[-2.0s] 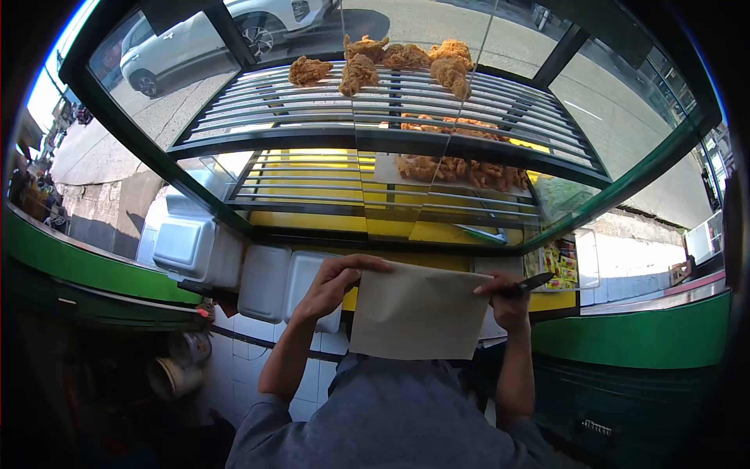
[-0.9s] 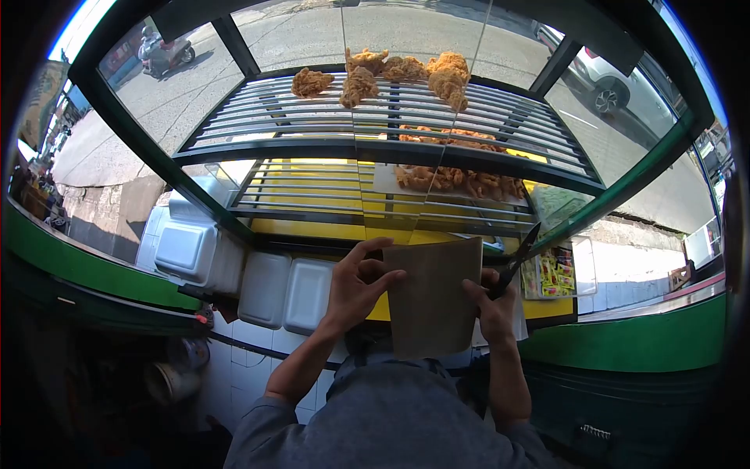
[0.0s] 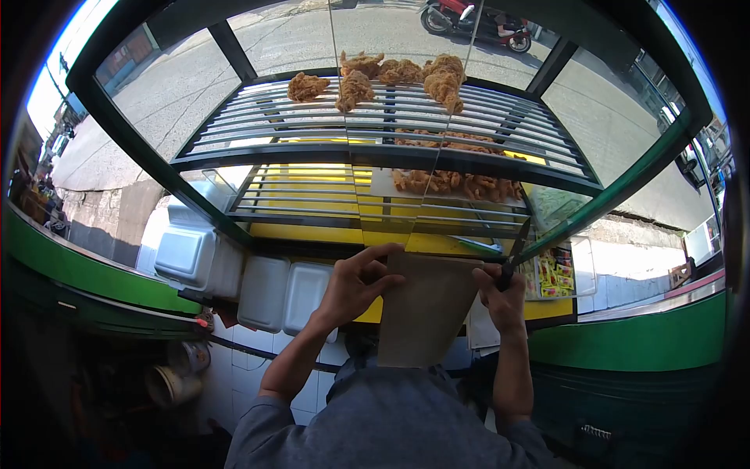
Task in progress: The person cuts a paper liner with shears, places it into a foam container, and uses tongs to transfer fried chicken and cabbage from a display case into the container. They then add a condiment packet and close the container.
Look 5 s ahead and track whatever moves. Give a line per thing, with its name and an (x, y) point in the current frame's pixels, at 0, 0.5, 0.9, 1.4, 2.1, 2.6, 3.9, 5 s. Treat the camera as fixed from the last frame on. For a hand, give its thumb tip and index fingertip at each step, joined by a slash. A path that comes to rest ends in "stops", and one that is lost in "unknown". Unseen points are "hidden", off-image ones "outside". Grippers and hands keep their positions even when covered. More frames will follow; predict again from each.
black-handled knife: (512, 258) (516, 260) (504, 268) (499, 269) (484, 258) (479, 269) (493, 286) (485, 287)
brown paper liner: (425, 308) (426, 311) (428, 315) (425, 309) (422, 285) (424, 271) (415, 270) (319, 255)
left hand: (399, 280)/(398, 247) (402, 285)/(398, 245) (399, 281)/(385, 236) (401, 287)/(401, 285) (398, 277)/(400, 276) (406, 284)/(403, 272) (406, 292)/(405, 283) (328, 290)/(331, 283)
right hand: (474, 272)/(472, 274) (477, 264)/(478, 277) (470, 275)/(470, 286) (466, 282)/(472, 300) (460, 279)/(469, 298) (454, 293)/(454, 301) (453, 290)/(450, 293) (477, 296)/(473, 257)

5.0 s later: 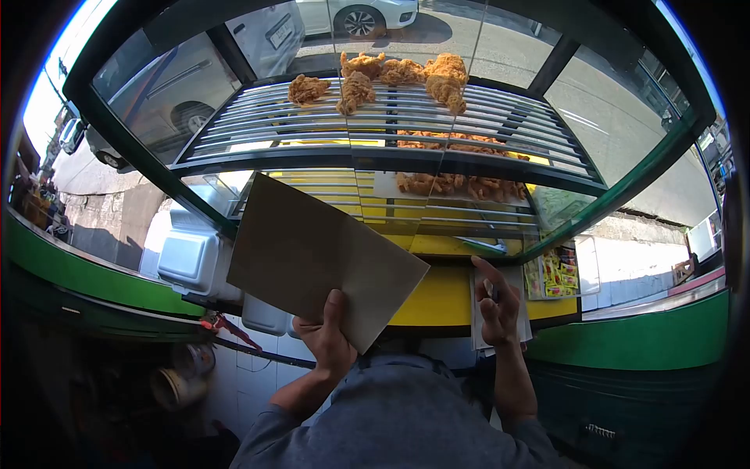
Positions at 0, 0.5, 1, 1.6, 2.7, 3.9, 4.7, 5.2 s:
black-handled knife: (490, 290) (456, 293) (458, 275) (466, 282) (474, 286) (472, 287) (475, 265) (556, 248)
brown paper liner: (322, 260) (336, 261) (319, 264) (348, 257) (393, 280) (402, 294) (415, 305) (410, 310)
left hand: (332, 295)/(335, 288) (336, 289)/(341, 281) (346, 293)/(336, 288) (377, 296)/(366, 287) (408, 318)/(401, 310) (398, 305)/(396, 296) (409, 315)/(406, 304) (404, 312)/(402, 304)
right hand: (481, 300)/(478, 260) (447, 302)/(455, 268) (455, 289)/(461, 261) (467, 289)/(470, 270) (471, 292)/(474, 275) (467, 293)/(470, 274) (487, 284)/(493, 264) (545, 271)/(551, 258)

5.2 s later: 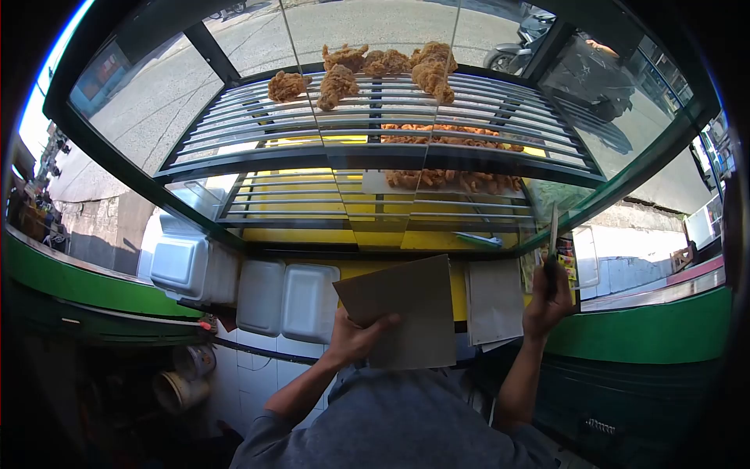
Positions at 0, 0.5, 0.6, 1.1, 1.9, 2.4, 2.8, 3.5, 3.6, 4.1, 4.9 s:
black-handled knife: (553, 244) (567, 306) (554, 300) (548, 300) stops
brown paper liner: (402, 311) (391, 301) (392, 300) (395, 300) (488, 301) hidden hidden hidden hidden hidden hidden
stack of brown paper sheets: (495, 301) (495, 301) (495, 301) (495, 301) (495, 301) (481, 306) (445, 318) (443, 317) (440, 311) (445, 293) (468, 294)
left hand: (396, 313)/(393, 304) (384, 306)/(382, 299) (384, 306)/(382, 300) (389, 305)/(387, 301) (452, 305)/(441, 290) (461, 305)/(450, 283) (431, 306)/(420, 294) (433, 314)/(430, 290) (433, 309)/(426, 280) (418, 300)/(406, 277) (443, 308)/(435, 288)
right hand: (541, 268)/(547, 254) (570, 298)/(562, 300) (557, 295)/(549, 303) (560, 293)/(556, 309) (508, 306)/(524, 289) (488, 298)/(508, 282) (462, 310)/(474, 292) (458, 304)/(477, 283) (458, 308)/(465, 288) (455, 300)/(456, 288) (486, 301)/(491, 290)

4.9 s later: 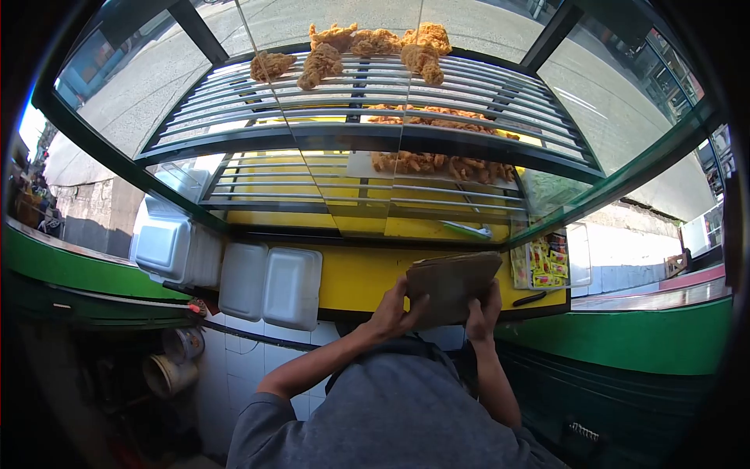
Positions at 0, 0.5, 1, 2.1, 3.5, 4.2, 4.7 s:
brown paper liner: hidden hidden hidden (426, 286) (182, 317) (272, 300) (366, 304)
stack of brown paper sheets: (451, 287) (481, 292) stops
white foam clamshell container: (268, 285) (268, 285) (268, 285) (268, 285) (208, 354) (249, 331) (333, 317)
left hand: (426, 300)/(418, 278) (458, 296)/(457, 265) (456, 286)/(454, 257) (376, 318)/(349, 287) (175, 327)/(175, 314) (222, 263)/(240, 264) (337, 275)/(332, 266)
right hand: (471, 295)/(477, 283) (493, 301)/(503, 283) (458, 312)/(478, 288) (428, 300)/(434, 299) (158, 273)/(163, 270) (265, 256)/(275, 252) (384, 271)/(391, 274)

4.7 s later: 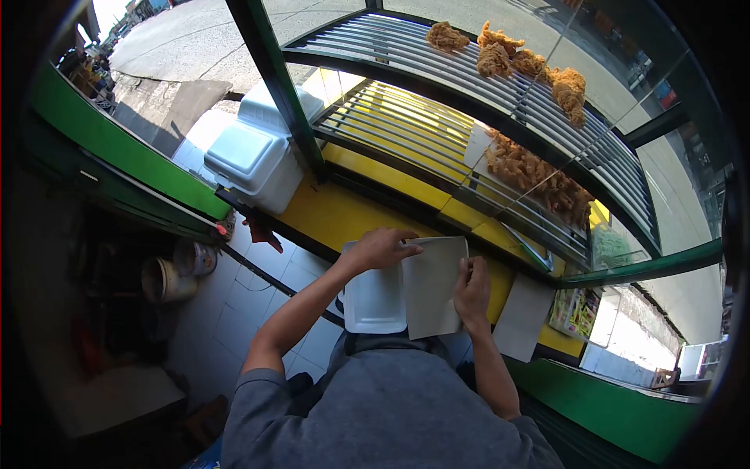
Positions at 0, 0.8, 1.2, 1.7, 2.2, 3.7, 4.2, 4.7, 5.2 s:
brown paper liner: (434, 286) (445, 286) (443, 286) (446, 283) (447, 284) (443, 286) (444, 285) (442, 285) (448, 280)
white foam clamshell container: (398, 287) (414, 288) (417, 279) stops
left hand: (419, 249)/(413, 240) (434, 261)/(426, 241) (437, 264)/(439, 226) (449, 311)/(448, 266) (452, 309)/(448, 263) (423, 306)/(438, 261) (428, 286)/(439, 260) (422, 288)/(437, 259) (373, 278)/(364, 254)
right hand: (465, 262)/(467, 267) (474, 267)/(479, 271) (466, 272)/(475, 276) (462, 276)/(472, 277) (463, 284)/(468, 254) (456, 308)/(452, 261) (448, 309)/(449, 262) (452, 311)/(447, 264) (471, 278)/(484, 250)

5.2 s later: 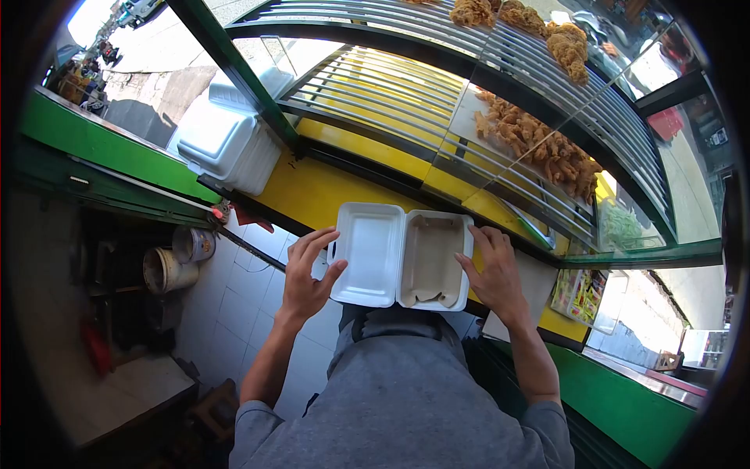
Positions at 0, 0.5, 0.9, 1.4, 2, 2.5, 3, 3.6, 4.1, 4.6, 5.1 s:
brown paper liner: (432, 260) (419, 247) (408, 254) (370, 238) (359, 239) (354, 234) (354, 238) (350, 225) (352, 240) (384, 246) (403, 247)
white foam clamshell container: (401, 257) (388, 245) (367, 242) (331, 232) (320, 230) (319, 218) (320, 216) (324, 210) (331, 219) (354, 226) (366, 232)
metal tongs: (532, 229) (532, 229) (532, 229) (532, 229) (532, 229) (532, 229) (532, 229) (532, 229) (532, 229) (520, 219) (514, 210)
sliding glass door: (580, 137) (580, 137) (580, 137) (578, 138) (531, 116) (474, 95) (413, 74) (401, 70) stops
left hand: (346, 262)/(335, 234) (335, 309)/(344, 283) (381, 286)/(384, 283) (342, 274)/(347, 273) (326, 291)/(329, 278) (311, 250)/(321, 251) (310, 257)/(317, 256) (314, 244)/(322, 242) (315, 256)/(319, 246) (354, 266)/(349, 248) (373, 269)/(375, 263)
right hand: (459, 259)/(474, 226) (441, 259)/(449, 238) (431, 271)/(445, 238) (611, 258)/(622, 250) (627, 242)/(640, 247) (568, 206)/(594, 200) (454, 165)/(483, 129) (318, 236)/(333, 198) (354, 220)/(364, 191) (499, 210)/(530, 189) (520, 239)/(529, 232)

